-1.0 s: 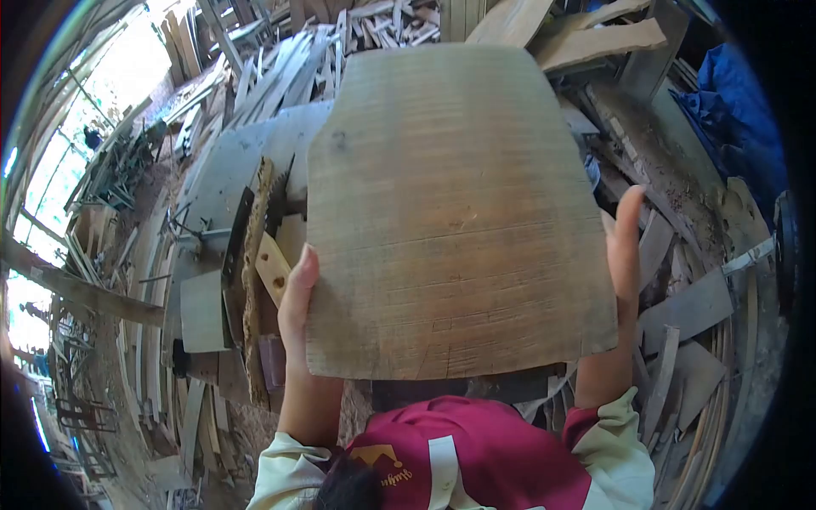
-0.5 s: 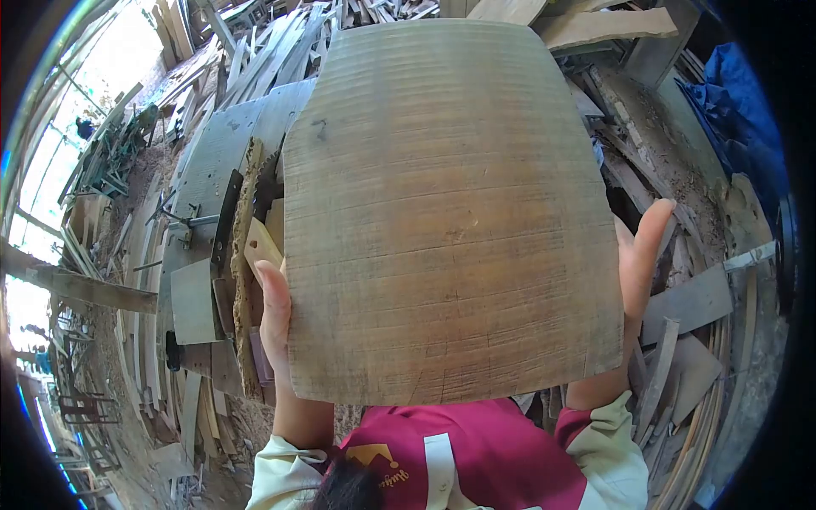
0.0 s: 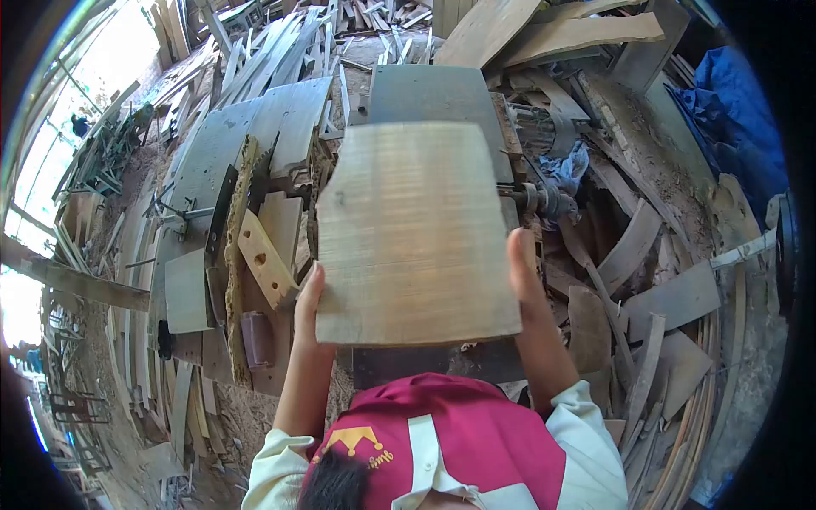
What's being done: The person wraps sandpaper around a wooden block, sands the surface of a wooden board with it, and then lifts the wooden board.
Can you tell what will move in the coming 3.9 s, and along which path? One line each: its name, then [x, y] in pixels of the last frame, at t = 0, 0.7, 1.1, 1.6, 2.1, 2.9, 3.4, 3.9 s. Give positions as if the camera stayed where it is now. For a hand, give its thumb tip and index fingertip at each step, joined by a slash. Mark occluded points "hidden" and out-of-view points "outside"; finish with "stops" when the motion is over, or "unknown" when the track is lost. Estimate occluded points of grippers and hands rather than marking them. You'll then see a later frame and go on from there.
wide wooden board: [416, 236] [403, 290] stops
long rough-edged wooden strip: [235, 255] [235, 255] [235, 255] [235, 255] [245, 268] [243, 251] [243, 189] [393, 259]
left hand: [313, 264]/[342, 253] [347, 316]/[356, 314] [365, 326]/[354, 342] [357, 338]/[346, 344] [224, 333]/[215, 330] [216, 313]/[215, 310] [197, 308]/[192, 297] [271, 329]/[276, 312]
right hand: [516, 230]/[469, 233] [450, 304]/[438, 313] [439, 321]/[455, 323] [425, 332]/[435, 312] unknown

